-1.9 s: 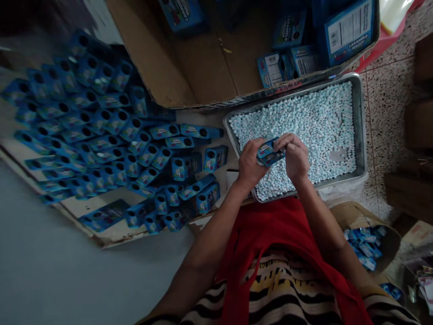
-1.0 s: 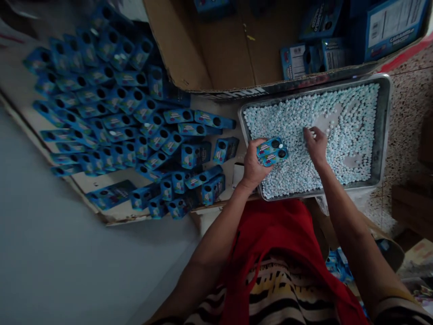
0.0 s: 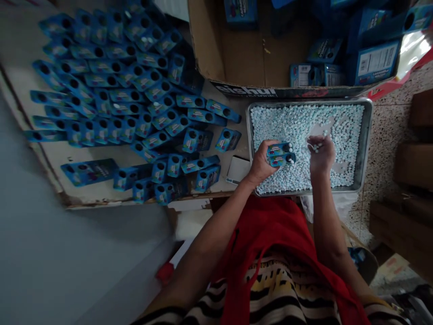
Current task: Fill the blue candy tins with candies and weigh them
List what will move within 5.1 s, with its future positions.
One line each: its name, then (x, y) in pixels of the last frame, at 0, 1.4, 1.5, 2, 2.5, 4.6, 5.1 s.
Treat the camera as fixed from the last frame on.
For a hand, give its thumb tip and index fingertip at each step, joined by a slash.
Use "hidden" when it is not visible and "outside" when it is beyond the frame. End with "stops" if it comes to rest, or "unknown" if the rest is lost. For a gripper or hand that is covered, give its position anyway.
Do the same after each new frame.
blue candy tin: (279, 149) (260, 142) (261, 144) (231, 167) (228, 139) hidden hidden
left hand: (281, 162)/(280, 145) (262, 148)/(261, 135) (261, 148)/(262, 137) (233, 170)/(229, 160) (231, 144)/(222, 137) (329, 83)/(332, 72) unknown
right hand: (322, 138)/(313, 143) (297, 144)/(295, 141) (296, 141)/(294, 138) (305, 148)/(294, 137) (286, 158)/(283, 150) (360, 53)/(352, 46) (343, 63)/(350, 52)

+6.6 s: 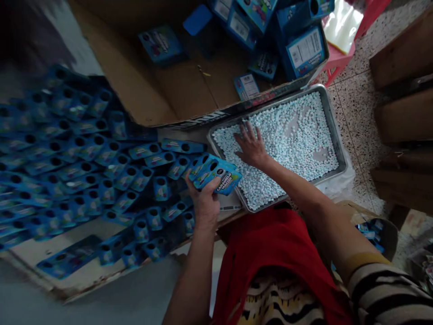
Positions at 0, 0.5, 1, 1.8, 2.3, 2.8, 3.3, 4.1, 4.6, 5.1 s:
blue candy tin: (232, 128) (235, 142) (259, 137) (253, 149) (258, 152) (246, 150) (242, 156) (249, 160) stops
blue candy tin: (248, 132) (250, 147) (273, 141) (260, 157) (264, 159) (253, 157) (249, 163) (256, 167) (252, 168) (253, 166)
right hand: (239, 153)/(236, 135) (299, 147)/(302, 136) (296, 143)/(288, 136) (282, 126)/(272, 129) (273, 130)/(261, 143) (272, 173)/(273, 160) (268, 142)/(274, 136) (263, 154)/(248, 160) (263, 134)/(265, 129) (271, 134)/(268, 147)

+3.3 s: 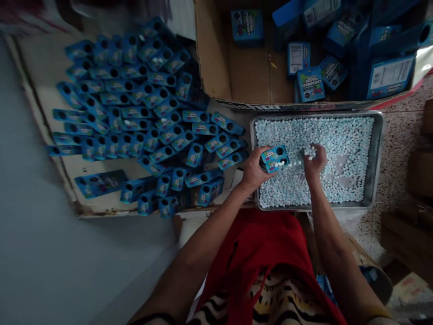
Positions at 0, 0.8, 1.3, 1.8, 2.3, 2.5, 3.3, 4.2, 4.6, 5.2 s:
blue candy tin: (273, 154) (280, 162) (275, 157) (278, 158) (278, 153) (285, 150) (279, 138) (276, 142) (246, 159) (180, 211)
blue candy tin: (277, 164) (283, 171) (277, 169) (280, 168) stops
left hand: (273, 169)/(270, 149) (280, 173)/(279, 154) (279, 173)/(274, 152) (281, 169)/(277, 150) (279, 154)/(277, 150) (283, 141)/(284, 136) (277, 142)/(272, 132) (270, 147)/(274, 139) (254, 164)/(242, 153) (198, 207)/(182, 212)
right hand: (302, 150)/(309, 147) (309, 167)/(289, 165) (298, 141)/(303, 137) (323, 150)/(311, 160) (314, 139)/(316, 143) (315, 144)/(317, 145) (333, 136)/(332, 143) (331, 125)/(322, 142) (316, 161)/(321, 163) (312, 155)/(316, 170)

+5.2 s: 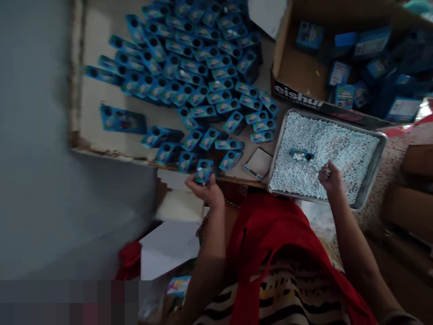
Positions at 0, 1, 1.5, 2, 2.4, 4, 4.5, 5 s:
blue candy tin: (204, 171) (216, 156) (216, 156) (216, 156) (216, 156) (213, 164) (184, 131) hidden
blue candy tin: (302, 155) (296, 150) (304, 154) (301, 150) (292, 155) hidden (204, 136) hidden
blue candy tin: (158, 136) (158, 136) (158, 136) (158, 136) (158, 136) (158, 136) (119, 114) hidden
blue candy tin: (166, 153) (166, 153) (166, 153) (166, 153) (166, 153) (166, 153) (135, 123) hidden
blue candy tin: (186, 161) (186, 161) (186, 161) (186, 161) (186, 161) (186, 161) (152, 132) hidden
left hand: (215, 174)/(199, 175) (293, 155)/(292, 146) (303, 157)/(302, 151) (300, 155)/(296, 147) (292, 159)/(287, 150) (221, 168)/(182, 171) (192, 129)/(133, 131) (219, 114)/(205, 104)
right hand: (328, 155)/(328, 167) (346, 151)/(341, 161) (345, 140)/(326, 148) (337, 144)/(326, 137) (307, 157)/(307, 152) unknown

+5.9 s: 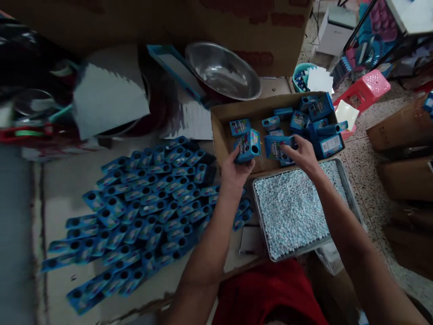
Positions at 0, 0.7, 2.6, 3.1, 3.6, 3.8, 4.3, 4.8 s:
blue candy tin: (248, 145) (282, 218) (286, 199) (286, 201) (287, 203) (288, 201) (274, 187) (302, 202)
blue candy tin: (284, 149) (291, 219) (293, 208) (292, 210) (291, 211) (292, 209) (278, 195) (304, 212)
left hand: (240, 146)/(243, 147) (288, 228)/(273, 204) (298, 212)/(279, 197) unknown
right hand: (281, 149)/(284, 147) (285, 229)/(294, 195) (314, 196)/(312, 194) (321, 195)/(313, 197) (313, 207)/(300, 203) (315, 188)/(317, 180) (311, 182)/(309, 177) (315, 188)/(313, 188)

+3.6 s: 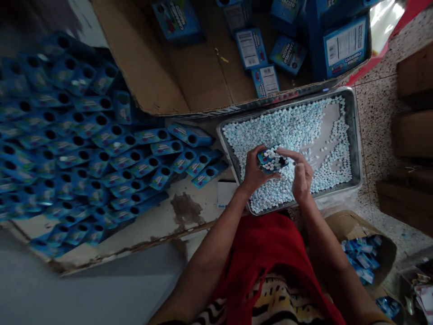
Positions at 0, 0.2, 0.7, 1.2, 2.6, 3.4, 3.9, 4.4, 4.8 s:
blue candy tin: (271, 156) (270, 153) (251, 133) (288, 154) (265, 149) (271, 159) (266, 155) (256, 149) (255, 142)
blue candy tin: (274, 166) (274, 163) (255, 144) (288, 167) (269, 162) (272, 171) (269, 166) (254, 169) (254, 169)
left hand: (280, 171)/(264, 148) (280, 168)/(267, 149) (264, 155)/(246, 132) (286, 170)/(286, 148) (275, 170)/(262, 146) (267, 172)/(269, 153) (267, 169)/(261, 150) (258, 172)/(246, 144) (252, 149)/(259, 135)
right hand: (299, 160)/(281, 154) (309, 136)/(314, 126) (305, 128)/(304, 121) (310, 138)/(307, 138) (309, 154)/(312, 157) (287, 162)/(276, 161) (289, 142)/(286, 137) (280, 146)/(282, 142) (306, 130)/(290, 138)

